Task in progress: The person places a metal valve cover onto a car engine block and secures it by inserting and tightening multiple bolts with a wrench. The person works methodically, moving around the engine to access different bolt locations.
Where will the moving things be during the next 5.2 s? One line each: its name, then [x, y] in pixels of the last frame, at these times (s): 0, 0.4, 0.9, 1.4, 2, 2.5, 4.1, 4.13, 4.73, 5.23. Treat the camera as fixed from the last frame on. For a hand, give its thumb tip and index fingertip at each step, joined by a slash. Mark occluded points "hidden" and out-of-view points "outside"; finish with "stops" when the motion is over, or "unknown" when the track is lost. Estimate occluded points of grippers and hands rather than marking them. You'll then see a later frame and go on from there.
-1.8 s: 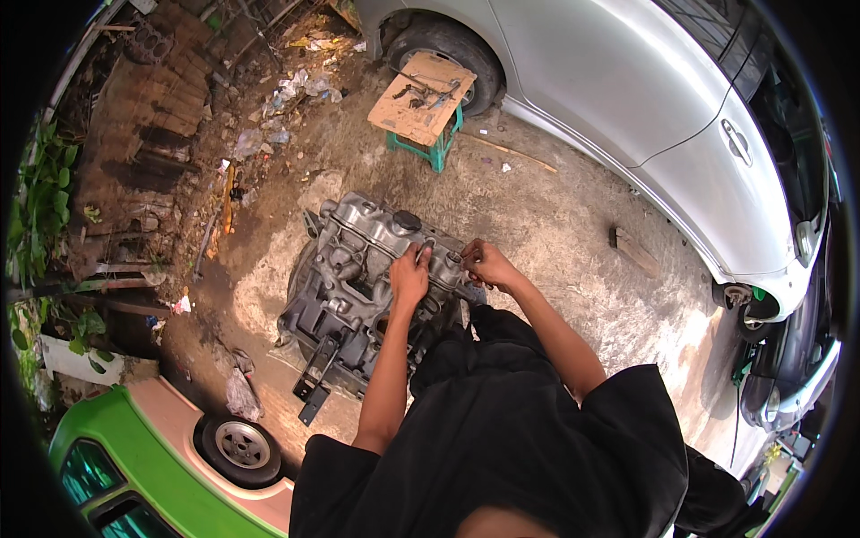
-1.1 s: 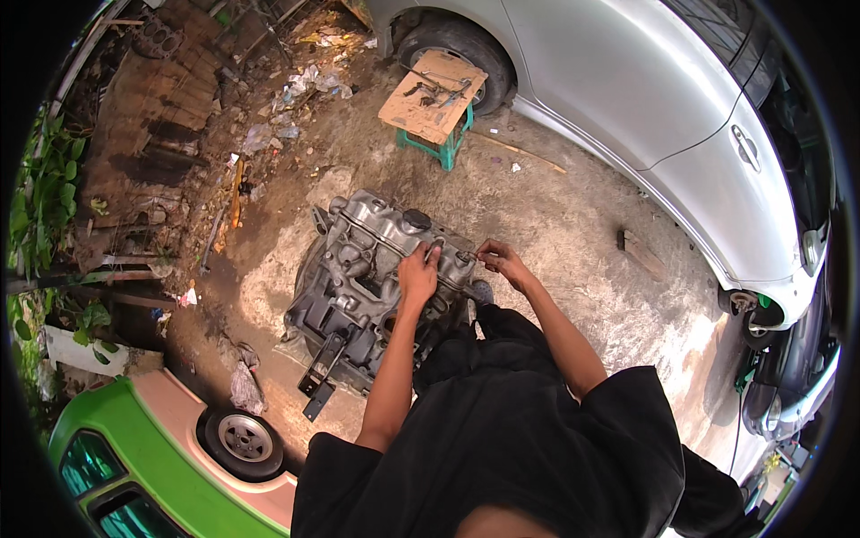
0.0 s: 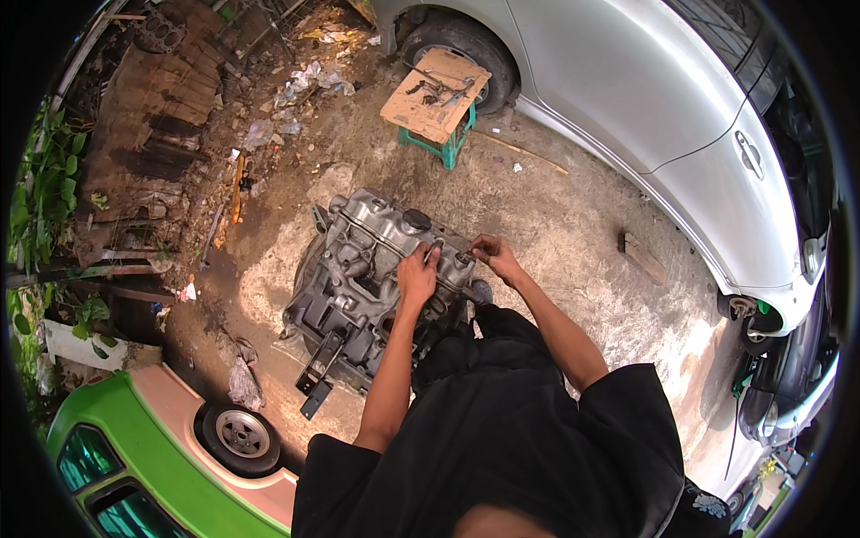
right hand: [470, 251]/[469, 250] [484, 261]/[483, 259] [475, 257]/[474, 254] [476, 263]/[479, 263] [482, 257]/[481, 252] [475, 261]/[473, 257] [478, 276]/[472, 268] [480, 275]/[474, 268] [487, 259]/[483, 262] [476, 255]/[477, 258]

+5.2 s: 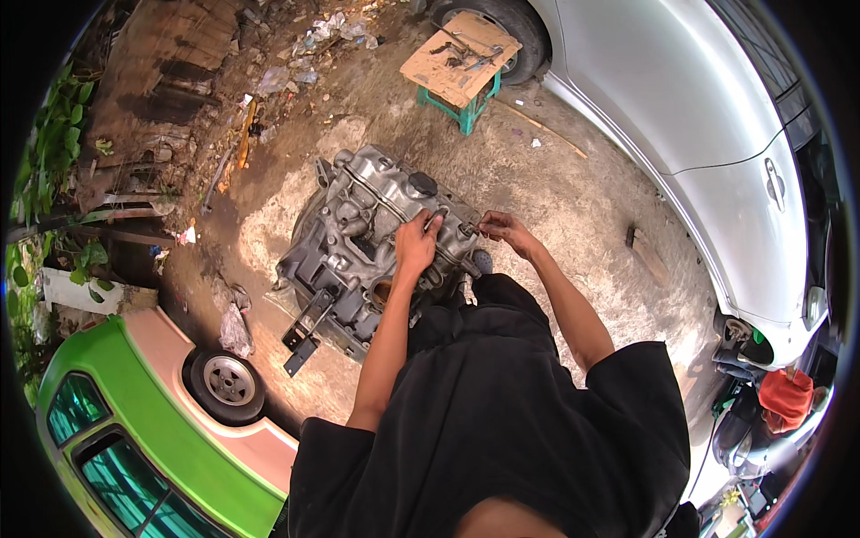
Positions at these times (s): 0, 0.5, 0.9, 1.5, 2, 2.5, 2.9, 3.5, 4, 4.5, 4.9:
small metal wrench: [481, 226] [479, 228] [482, 226] [500, 249] [483, 230] [479, 224] [480, 232] [488, 228] [479, 225] stops

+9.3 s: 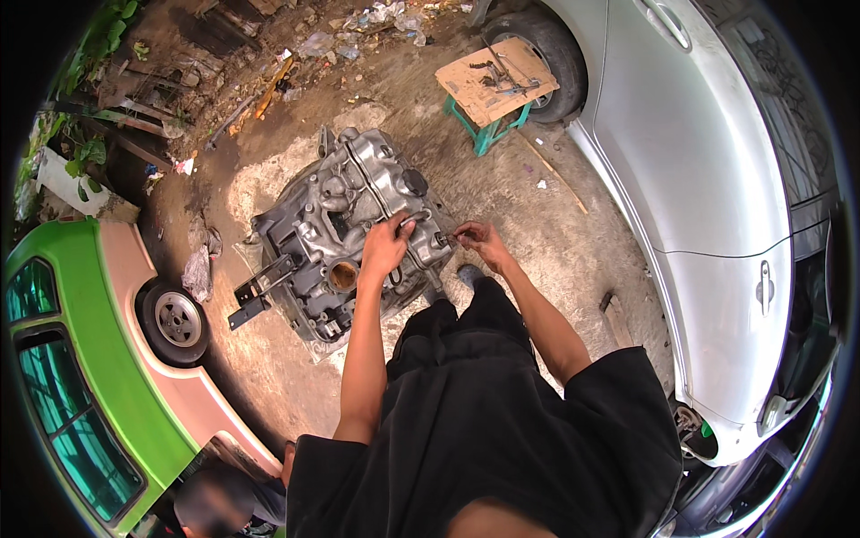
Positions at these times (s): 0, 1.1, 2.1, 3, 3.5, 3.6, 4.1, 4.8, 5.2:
small metal wrench: [457, 235] [463, 250] [465, 245] [463, 244] [461, 244] [460, 245] [478, 247] [462, 243] [461, 241]
right hand: [455, 239]/[454, 235] [457, 253]/[460, 242] [459, 244]/[460, 239] [457, 246]/[459, 241] [456, 245]/[459, 241] [453, 249]/[459, 244] [474, 244]/[475, 237] [456, 246]/[458, 240] [455, 244]/[458, 240]

